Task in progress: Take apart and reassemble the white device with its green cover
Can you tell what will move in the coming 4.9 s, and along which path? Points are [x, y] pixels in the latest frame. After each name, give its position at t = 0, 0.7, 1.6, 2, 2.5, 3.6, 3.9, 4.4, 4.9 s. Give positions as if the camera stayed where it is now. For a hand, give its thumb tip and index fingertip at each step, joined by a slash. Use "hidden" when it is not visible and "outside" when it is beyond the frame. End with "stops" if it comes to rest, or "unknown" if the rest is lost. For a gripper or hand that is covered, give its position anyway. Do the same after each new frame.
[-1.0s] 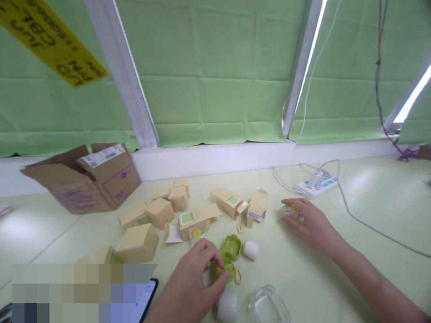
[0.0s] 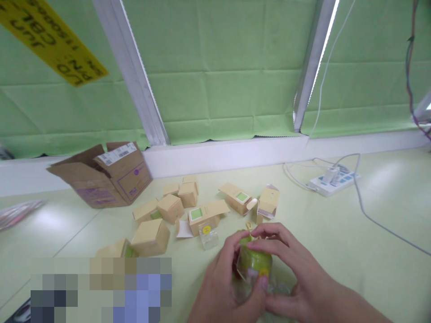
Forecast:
clear cover with yellow dot: [253, 272] [271, 298] [251, 277] [271, 273] [274, 294] [274, 294] hidden hidden hidden
green cover with loop: [255, 254] [276, 276] [284, 241] [284, 238] [272, 252] [278, 264] [276, 263] [279, 260] [285, 262]
white rounded device: [253, 273] [268, 291] [273, 243] [272, 240] [260, 255] [266, 269] [265, 268] [265, 262] [269, 260]
left hand: [261, 276]/[253, 235] [282, 309]/[271, 247] [260, 277]/[257, 270] [271, 284]/[269, 278] [273, 269]/[261, 241] [261, 283]/[271, 262] [261, 280]/[274, 272] [264, 281]/[266, 257] [270, 274]/[267, 243]
right hand: [263, 291]/[249, 252] [268, 254]/[276, 278] [278, 220]/[279, 245] [280, 217]/[282, 243] [272, 236]/[278, 262] [264, 273]/[246, 251] [263, 277]/[246, 253] [271, 285]/[251, 238] [274, 296]/[259, 231]

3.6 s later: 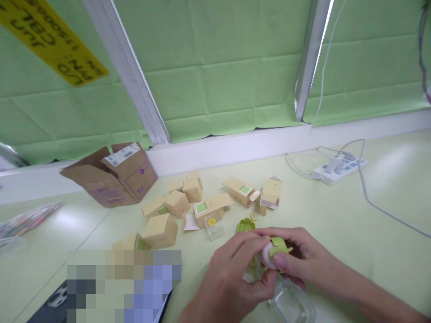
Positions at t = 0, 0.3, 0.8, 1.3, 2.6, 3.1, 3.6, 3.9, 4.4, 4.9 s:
white rounded device: [268, 255] [267, 253] [267, 248] [270, 245] [266, 252] [269, 242] [266, 255] [266, 257] [265, 249] [261, 243]
left hand: [264, 267]/[273, 247] [264, 264]/[275, 256] [266, 265]/[267, 243] [271, 258]/[269, 231] [264, 254]/[263, 225] [278, 264]/[265, 230] [285, 274]/[264, 245] [285, 274]/[267, 248] [279, 269]/[259, 244] [269, 245]/[268, 242]
right hand: [266, 258]/[250, 239] [265, 262]/[249, 241] [273, 268]/[254, 227] [276, 277]/[260, 220] [269, 277]/[266, 234] [272, 262]/[269, 230] [273, 285]/[263, 237] [274, 290]/[263, 239] [270, 277]/[264, 234] [267, 280]/[258, 230]

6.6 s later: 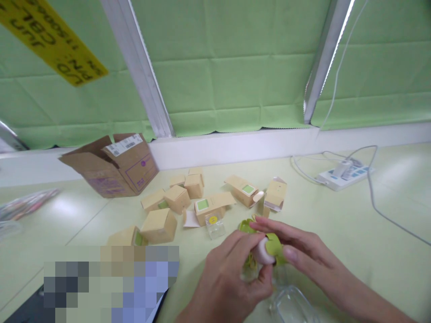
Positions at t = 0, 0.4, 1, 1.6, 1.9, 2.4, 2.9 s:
green cover with loop: [275, 247] [286, 244] [284, 244] [287, 256] [287, 256] [289, 264] [290, 261]
white rounded device: [265, 251] [281, 261] [273, 249] [277, 252] [278, 250] [280, 254] [282, 259]
left hand: [260, 260]/[269, 240] [276, 265]/[286, 248] [272, 264]/[273, 244] [277, 260]/[275, 224] [277, 258]/[277, 223] [279, 260]/[284, 224] [278, 263]/[282, 224]
right hand: [278, 247]/[260, 222] [271, 244]/[268, 263] [276, 239]/[260, 242] [285, 240]/[261, 247] [285, 238]/[260, 238] [284, 241]/[270, 230] [286, 238]/[271, 229]

